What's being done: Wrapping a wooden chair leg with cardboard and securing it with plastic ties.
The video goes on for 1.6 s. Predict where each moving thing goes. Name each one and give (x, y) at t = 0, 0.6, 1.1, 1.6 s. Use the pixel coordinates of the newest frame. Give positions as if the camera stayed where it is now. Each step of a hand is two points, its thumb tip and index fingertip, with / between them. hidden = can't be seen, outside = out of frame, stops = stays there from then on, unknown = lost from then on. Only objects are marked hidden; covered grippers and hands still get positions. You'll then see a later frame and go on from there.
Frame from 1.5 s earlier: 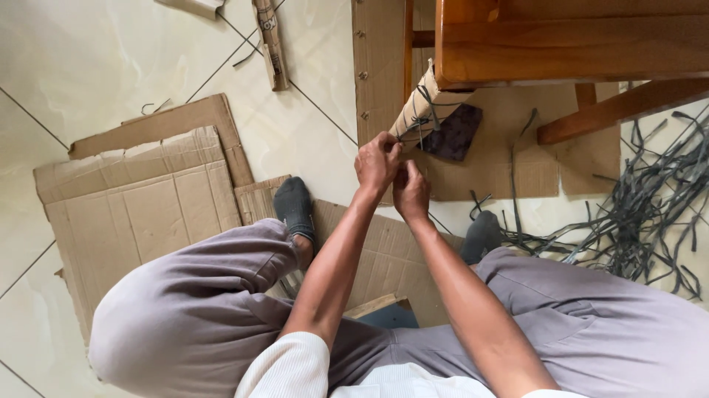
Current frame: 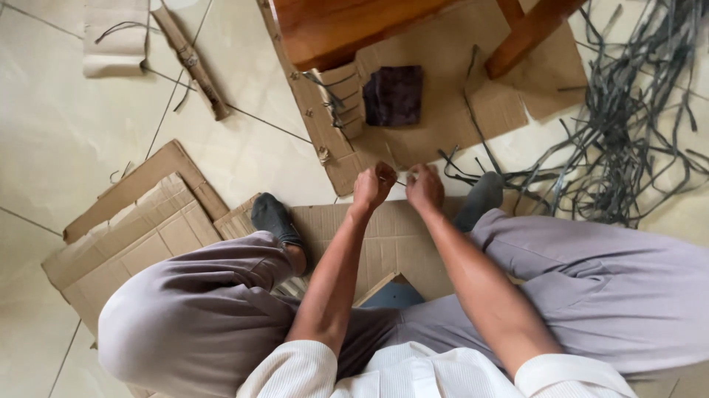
black plastic tie: (401, 182) (413, 188) (375, 159) (341, 166)
left hand: (394, 176)/(390, 171) (402, 180)/(397, 176) (370, 151)/(372, 151) (332, 154)/(341, 153)
right hand: (409, 175)/(411, 171) (432, 171)/(439, 157) (381, 170)/(376, 160) (345, 173)/(348, 167)

